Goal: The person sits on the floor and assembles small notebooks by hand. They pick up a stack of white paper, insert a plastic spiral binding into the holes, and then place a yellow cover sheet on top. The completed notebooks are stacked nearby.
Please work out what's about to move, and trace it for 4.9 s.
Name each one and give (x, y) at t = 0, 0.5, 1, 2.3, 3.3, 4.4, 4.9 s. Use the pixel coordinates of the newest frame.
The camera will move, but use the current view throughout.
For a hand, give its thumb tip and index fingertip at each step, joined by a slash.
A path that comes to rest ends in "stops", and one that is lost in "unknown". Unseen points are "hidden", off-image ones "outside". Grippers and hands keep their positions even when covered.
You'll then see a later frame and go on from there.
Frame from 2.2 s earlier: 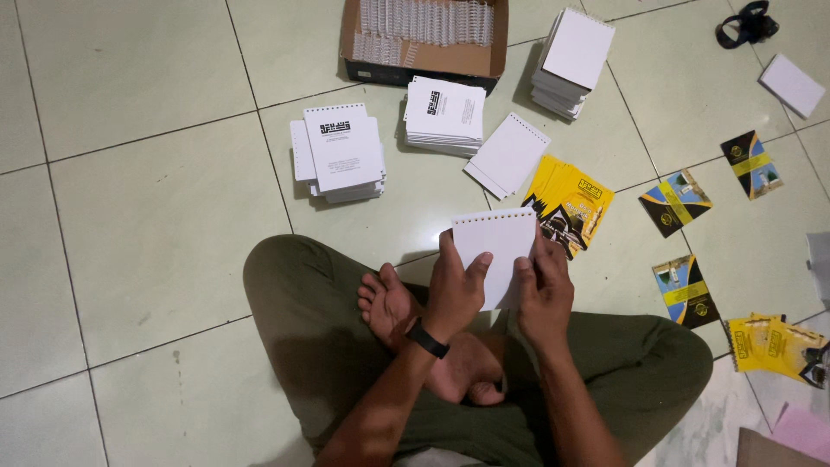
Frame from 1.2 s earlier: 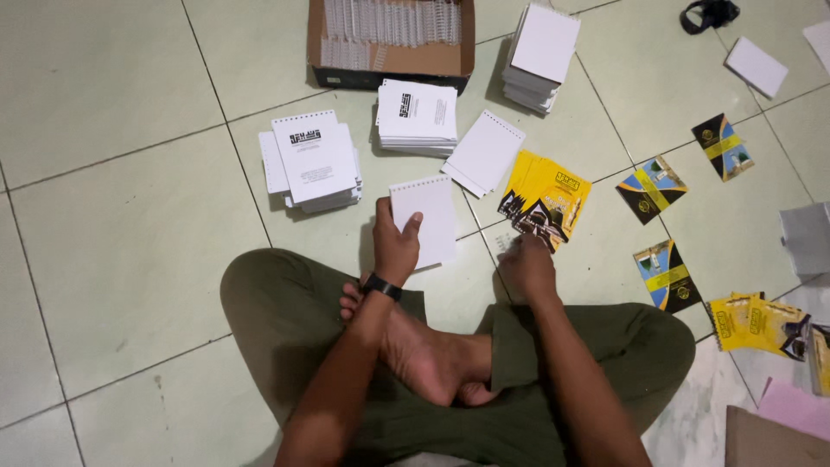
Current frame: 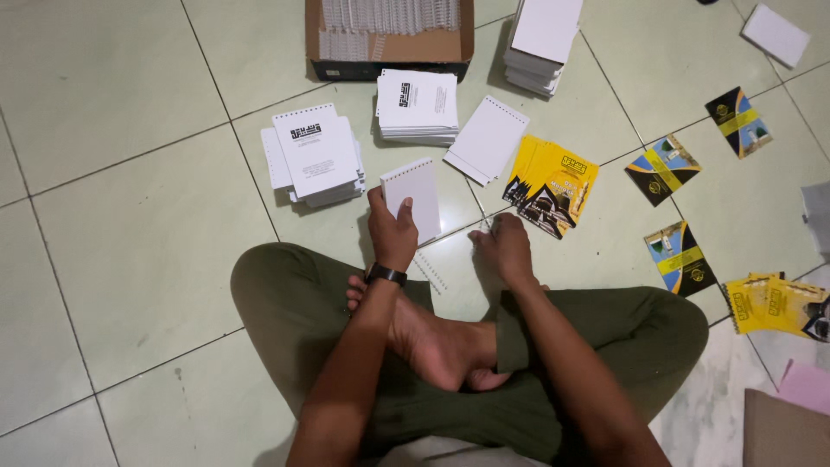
white punched paper stack: (414, 202) (441, 231) (444, 247) (457, 259) (459, 264) stops
white spiral binding coil: (490, 227) (508, 233) (450, 204) (464, 208) (467, 214) stops
left hand: (406, 199)/(390, 191) (435, 221)/(423, 207) (449, 236)/(442, 219) (453, 248)/(450, 229) (458, 251)/(457, 229) stops
right hand: (475, 233)/(494, 222) (518, 233)/(512, 208) (457, 206)/(455, 192) (460, 218)/(460, 203) (458, 214)/(460, 217) (460, 213)/(464, 211) (467, 219)/(469, 224)

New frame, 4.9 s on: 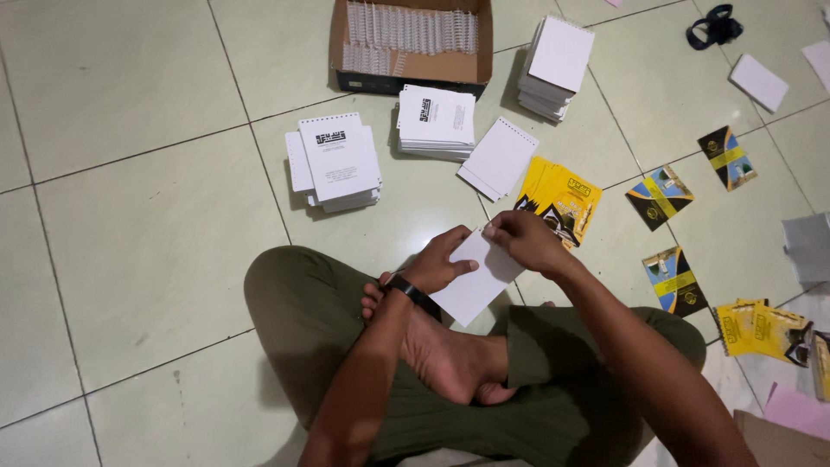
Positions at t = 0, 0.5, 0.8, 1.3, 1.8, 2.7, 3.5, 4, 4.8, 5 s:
right hand: (487, 232)/(487, 237) (484, 232)/(492, 231) (490, 239)/(497, 238) (495, 236)/(500, 241) (495, 243)/(508, 242) (509, 246)/(516, 251) (498, 247)/(502, 246) (492, 238)/(497, 236) (485, 238)/(492, 228) (489, 246)/(491, 235)

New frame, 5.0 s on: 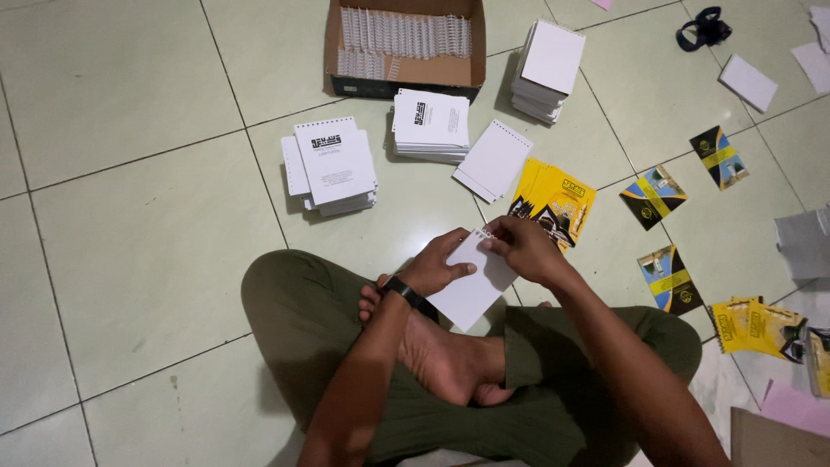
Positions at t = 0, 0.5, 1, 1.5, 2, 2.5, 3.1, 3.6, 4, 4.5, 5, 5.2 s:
white punched paper stack: (472, 280) (472, 276) (471, 278) (469, 278) (469, 279) (472, 283) (473, 275) (470, 281) (469, 276) (472, 277) (464, 234) (451, 230)
white spiral binding coil: (486, 236) (494, 241) (492, 242) (490, 242) (488, 239) (485, 237) (493, 238) (489, 240) (484, 237) (490, 242) (468, 223) (453, 215)
left hand: (475, 266)/(475, 246) (475, 263)/(475, 243) (475, 265)/(477, 244) (475, 267)/(477, 243) (473, 268)/(475, 244) (474, 272)/(477, 248) (474, 265)/(476, 242) (476, 270)/(480, 246) (473, 265)/(475, 240) (477, 266)/(479, 241) (458, 236)/(451, 221) (443, 228)/(434, 209)
right hand: (484, 247)/(486, 236) (499, 263)/(498, 255) (510, 255)/(515, 252) (500, 252)/(501, 248) (492, 248)/(492, 241) (485, 238)/(483, 242) (495, 252)/(503, 257) (488, 246)/(496, 238) (485, 246)/(490, 244) (507, 256)/(513, 248) (477, 245)/(476, 234) (463, 243)/(464, 236)

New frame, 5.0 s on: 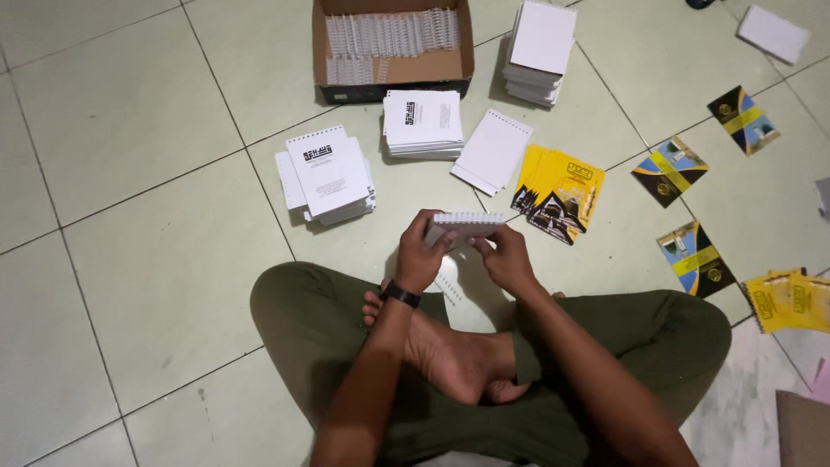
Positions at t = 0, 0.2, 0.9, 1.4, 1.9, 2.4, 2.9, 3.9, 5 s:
white punched paper stack: (464, 230) (452, 226) (550, 48) (541, 29) stops
white spiral binding coil: (468, 218) (453, 211) (560, 0) outside stops
white paper stack with black logo: (327, 170) (327, 170) (327, 170) (327, 170) (325, 174) (305, 172) (450, 217) (447, 213) (453, 229)
left hand: (453, 233)/(445, 219) (439, 226)/(430, 207) (460, 220)/(454, 211) (466, 219)/(459, 211) (468, 220)/(458, 217) (452, 217)/(446, 210) (420, 229)/(407, 189) (441, 223)/(432, 207) (448, 227)/(442, 211)
right hand: (477, 240)/(475, 229) (464, 239)/(465, 231) (556, 80)/(584, 53) (519, 77)/(533, 51) (326, 178)/(353, 155) (309, 181)/(333, 146) (448, 227)/(465, 203) (463, 245)/(463, 206) (566, 226)/(567, 195)

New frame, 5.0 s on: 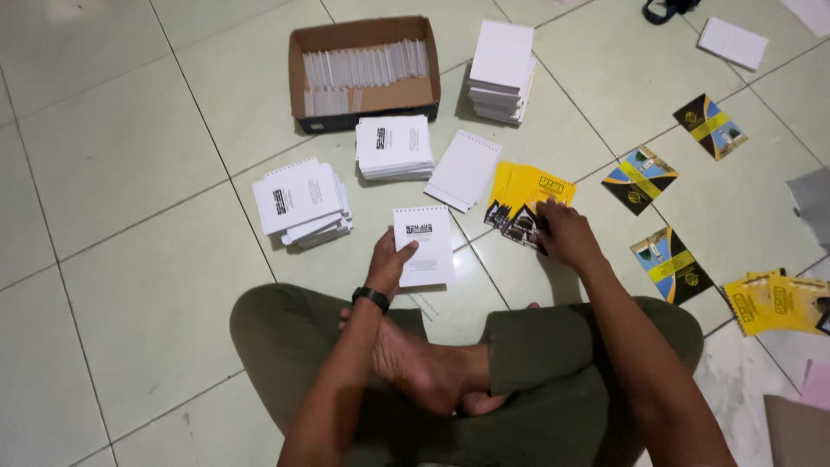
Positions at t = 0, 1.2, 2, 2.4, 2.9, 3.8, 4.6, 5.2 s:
white paper stack with black logo: (423, 245) (407, 247) (398, 245) (405, 237) (417, 224) (414, 225) (408, 230) (383, 224)
yellow cover sheet: (539, 211) (417, 234) (406, 232) (397, 195) hidden hidden hidden hidden
white cover sheet: (464, 169) (464, 169) (477, 137) (410, 233) (421, 228) (416, 228) (410, 229) (384, 224)
left hand: (418, 244)/(413, 228) (402, 237)/(397, 224) (391, 235)/(388, 229) (396, 231)/(389, 220) (403, 237)/(389, 218) (398, 234)/(387, 218) (396, 238)/(362, 206) (379, 232)/(353, 216)
right hand: (536, 236)/(535, 207) (458, 216)/(454, 190) (487, 166)/(479, 153) (416, 267)/(414, 236) (429, 234)/(432, 226) (423, 235)/(428, 209) (421, 246)/(429, 206) (423, 272)/(421, 260)

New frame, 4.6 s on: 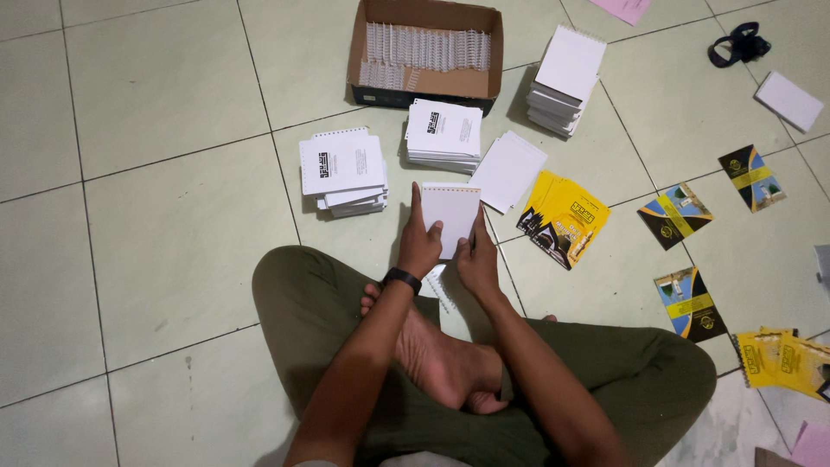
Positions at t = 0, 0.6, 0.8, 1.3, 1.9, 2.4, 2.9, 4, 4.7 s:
white paper stack with black logo: (450, 219) (423, 209) (424, 211) (465, 254) (466, 273) (471, 276) (475, 279) stops
white cover sheet: (450, 219) (423, 208) (424, 211) (465, 254) (466, 272) (471, 276) (475, 279) stops
white spiral binding coil: (441, 291) (441, 291) (434, 279) (505, 233) (493, 233) (501, 240) (501, 242) stops
left hand: (439, 224)/(411, 185) (420, 215)/(396, 194) (419, 215)/(393, 194) (466, 252)/(462, 224) (474, 271)/(479, 246) (476, 277)/(477, 246) stops
right hand: (463, 238)/(480, 199) (456, 264)/(455, 252) (447, 295)/(445, 280) (500, 240)/(506, 222) (488, 236)/(492, 229) (490, 240)/(493, 234) (488, 248)/(493, 242) (484, 248)/(490, 245) (493, 246)/(496, 248)

